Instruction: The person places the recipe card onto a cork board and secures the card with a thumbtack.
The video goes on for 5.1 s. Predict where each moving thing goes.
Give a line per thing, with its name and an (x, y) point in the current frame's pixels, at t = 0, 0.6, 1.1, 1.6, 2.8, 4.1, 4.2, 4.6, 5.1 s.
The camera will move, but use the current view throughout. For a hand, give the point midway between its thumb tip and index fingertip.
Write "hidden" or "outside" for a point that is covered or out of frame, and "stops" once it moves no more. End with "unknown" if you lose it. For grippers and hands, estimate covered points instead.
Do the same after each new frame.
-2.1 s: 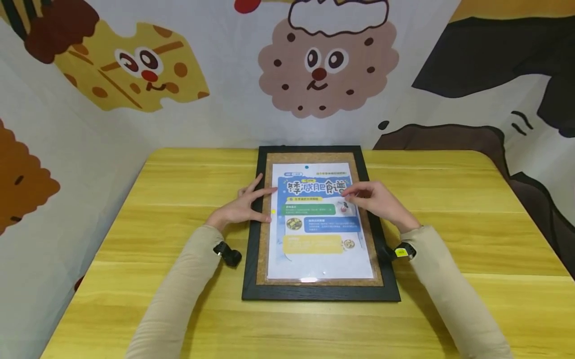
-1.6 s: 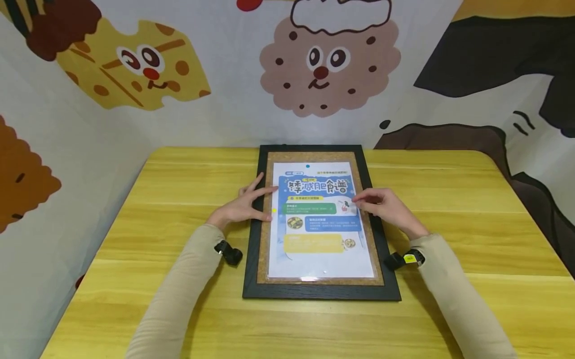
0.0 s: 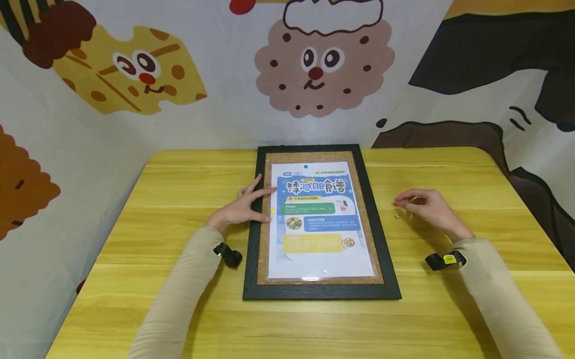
pink thumbtack: (396, 205) (395, 205) (392, 201) (382, 204) (365, 194) (357, 200) stops
right hand: (401, 202) (400, 204) (398, 201) (388, 202) (371, 196) (358, 202) stops

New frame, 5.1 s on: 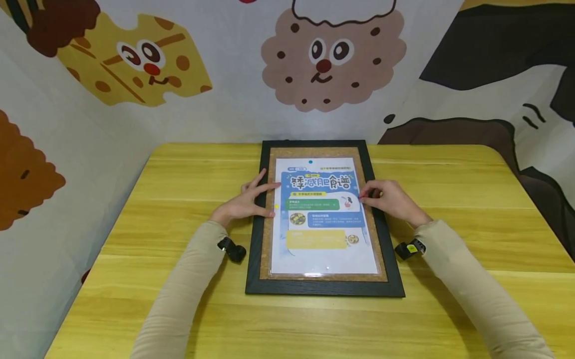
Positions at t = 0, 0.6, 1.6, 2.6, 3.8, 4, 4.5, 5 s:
right hand: (362, 199) (362, 200) (363, 199) (363, 200) (398, 205) (402, 209) (405, 212) (404, 213)

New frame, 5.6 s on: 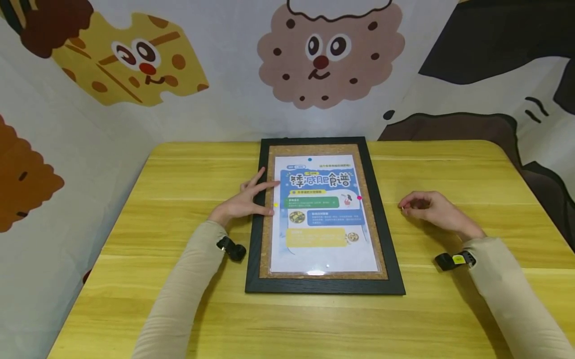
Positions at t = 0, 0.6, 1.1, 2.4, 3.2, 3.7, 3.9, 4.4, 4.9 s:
white thumbtack: (401, 208) (396, 205) (392, 202) (355, 207) (338, 224) (331, 236) (329, 242) (326, 257) (327, 263)
right hand: (405, 209) (401, 206) (394, 202) (357, 208) (339, 226) (333, 240) (330, 246) (326, 261) (327, 269)

